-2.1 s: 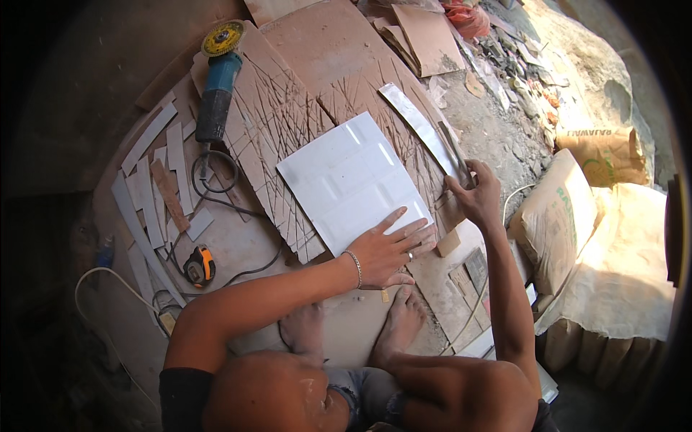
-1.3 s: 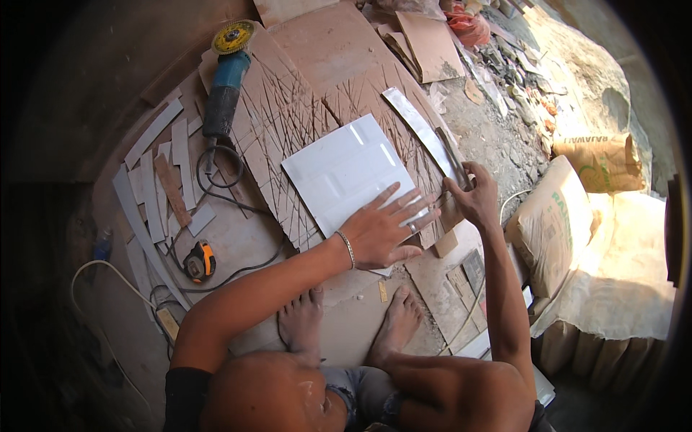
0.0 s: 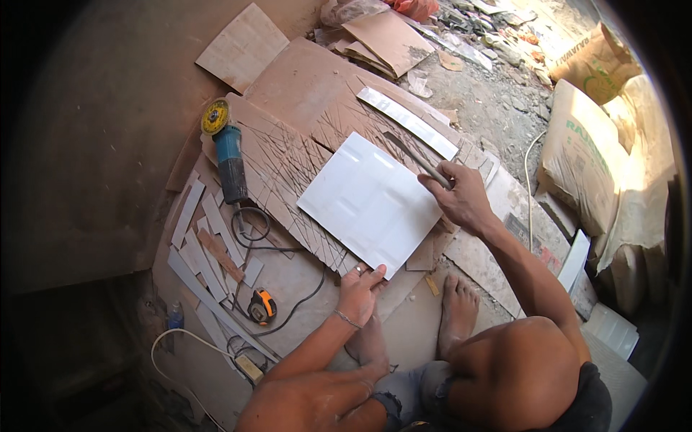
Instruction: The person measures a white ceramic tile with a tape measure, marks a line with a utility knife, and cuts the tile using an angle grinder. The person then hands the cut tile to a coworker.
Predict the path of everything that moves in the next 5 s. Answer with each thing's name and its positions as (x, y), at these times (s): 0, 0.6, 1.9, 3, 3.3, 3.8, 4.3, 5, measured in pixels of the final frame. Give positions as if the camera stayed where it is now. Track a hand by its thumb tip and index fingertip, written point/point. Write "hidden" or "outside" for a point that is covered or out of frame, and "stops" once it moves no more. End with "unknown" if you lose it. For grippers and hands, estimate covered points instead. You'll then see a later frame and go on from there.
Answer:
white ceramic tile: (370, 203) (397, 193) (367, 184) (359, 179) stops
utility knife: (419, 160) (466, 185) (316, 116) (208, 273) (215, 264) (216, 271) (219, 283) (219, 283)
teal angle grinder: (227, 149) (227, 149) (227, 149) (237, 143) (241, 138) (220, 170) (368, 144) (427, 90)
left hand: (382, 267)/(379, 263) (428, 256)/(428, 244) (327, 191)/(321, 200) (218, 273)/(221, 281) (222, 265)/(215, 269) (256, 245)/(246, 225) (385, 360)/(388, 347) (290, 242)/(295, 243)
right hand: (426, 180)/(441, 183) (439, 221)/(442, 212) (344, 135)/(353, 123) (230, 170)/(252, 151) (234, 169)/(262, 157) (232, 217)/(245, 188) (354, 196)/(373, 171) (396, 120)/(409, 118)

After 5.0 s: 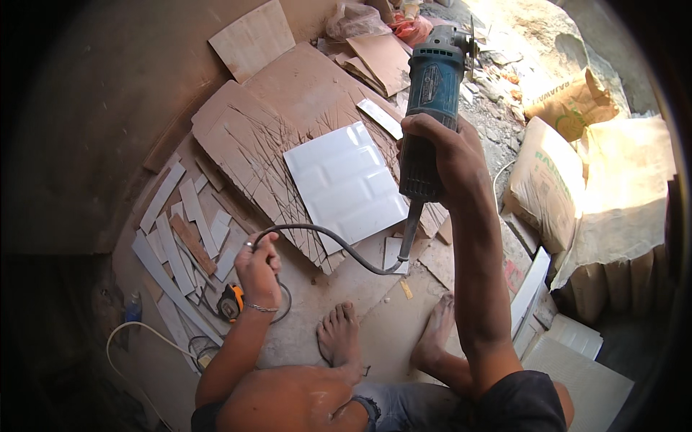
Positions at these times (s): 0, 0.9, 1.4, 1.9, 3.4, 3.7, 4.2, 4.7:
teal angle grinder: (434, 103) (283, 182) (248, 205) (209, 256) (285, 165) (283, 161) stops
left hand: (266, 236)/(272, 237) (339, 286)/(342, 246) (282, 263)/(296, 245) (256, 285)/(270, 259) (282, 177)/(286, 181) (296, 168)/(288, 175) stops
right hand: (407, 122)/(411, 124) (296, 242)/(286, 209) (242, 238)/(272, 212) (211, 290)/(235, 251) (280, 203)/(304, 190) (281, 199)/(301, 188) stops

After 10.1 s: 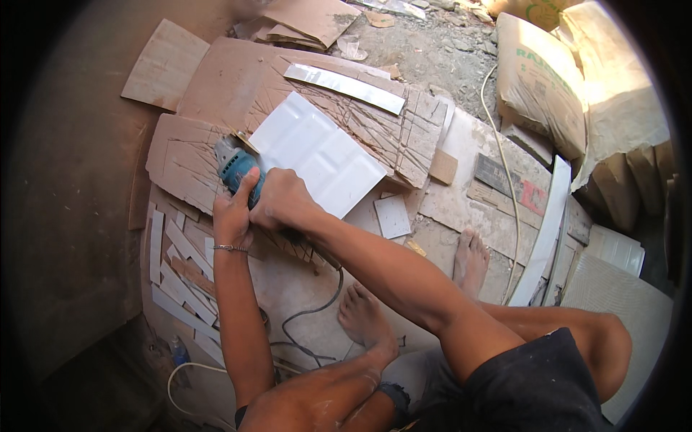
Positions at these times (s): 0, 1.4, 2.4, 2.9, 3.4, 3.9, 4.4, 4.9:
teal angle grinder: (240, 173) (244, 175) (248, 180) (250, 181) (252, 183) (253, 184) (254, 186) (256, 189)
left hand: (254, 170)/(257, 179) (258, 174)/(261, 183) (262, 179)/(265, 188) (265, 181)/(268, 189) (267, 182)/(270, 191) (268, 184)/(271, 193) (269, 187)/(272, 194) (271, 190)/(274, 196)
right hand: (258, 214)/(275, 201) (262, 215)/(283, 204) (268, 221)/(283, 209) (270, 222)/(288, 212) (272, 223)/(290, 214) (274, 224)/(291, 215) (277, 227)/(293, 217) (281, 233)/(293, 219)

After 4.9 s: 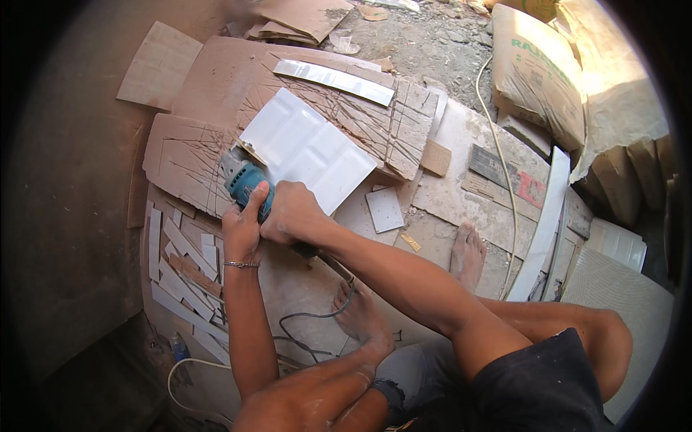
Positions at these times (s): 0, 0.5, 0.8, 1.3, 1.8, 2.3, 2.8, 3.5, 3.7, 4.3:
teal angle grinder: (248, 185) (251, 185) (251, 186) (253, 188) (255, 191) (258, 193) (259, 195) (263, 198) stops
left hand: (262, 185)/(266, 191) (265, 185)/(267, 193) (265, 187)/(267, 195) (267, 189)/(270, 197) (270, 191)/(271, 200) (271, 194)/(274, 203) (274, 195)/(275, 205) (277, 198)/(278, 207) stops
right hand: (272, 227)/(285, 213) (272, 230)/(287, 215) (272, 231)/(288, 216) (274, 234)/(291, 218) (275, 237)/(294, 220) (280, 235)/(297, 222) (283, 237)/(299, 223) (284, 242)/(302, 225) (287, 239)/(303, 226) (285, 246)/(304, 225)

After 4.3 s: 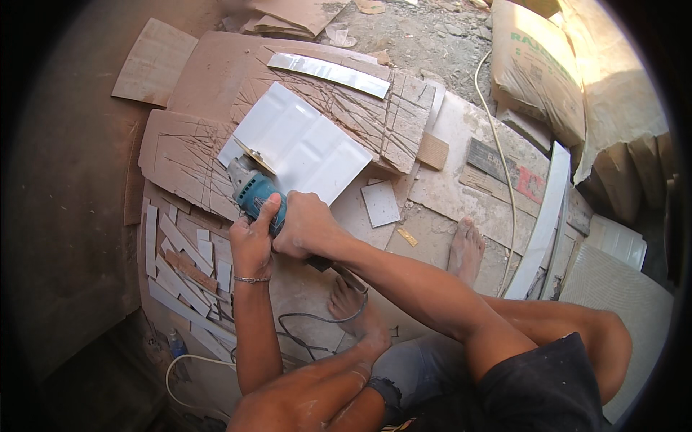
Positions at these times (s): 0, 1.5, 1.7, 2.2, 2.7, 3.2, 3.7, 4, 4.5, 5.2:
teal angle grinder: (258, 195) (264, 200) (265, 201) (266, 204) (269, 205) (271, 208) (274, 210) (276, 212) (279, 215) (282, 218)
left hand: (274, 196)/(275, 205) (279, 202)/(277, 209) (280, 203)/(278, 210) (282, 204)/(281, 211) (284, 207)/(283, 214) (287, 209)/(286, 216) (289, 211)/(288, 218) (292, 213)/(291, 219) (294, 216)/(293, 221) (298, 219)/(296, 224)
right hand: (280, 241)/(298, 219) (288, 240)/(303, 224) (290, 242)/(305, 225) (290, 244)/(305, 225) (291, 248)/(307, 226) (295, 250)/(309, 228) (297, 252)/(313, 230) (298, 255)/(314, 231) (299, 257)/(318, 233) (304, 259)/(321, 235)

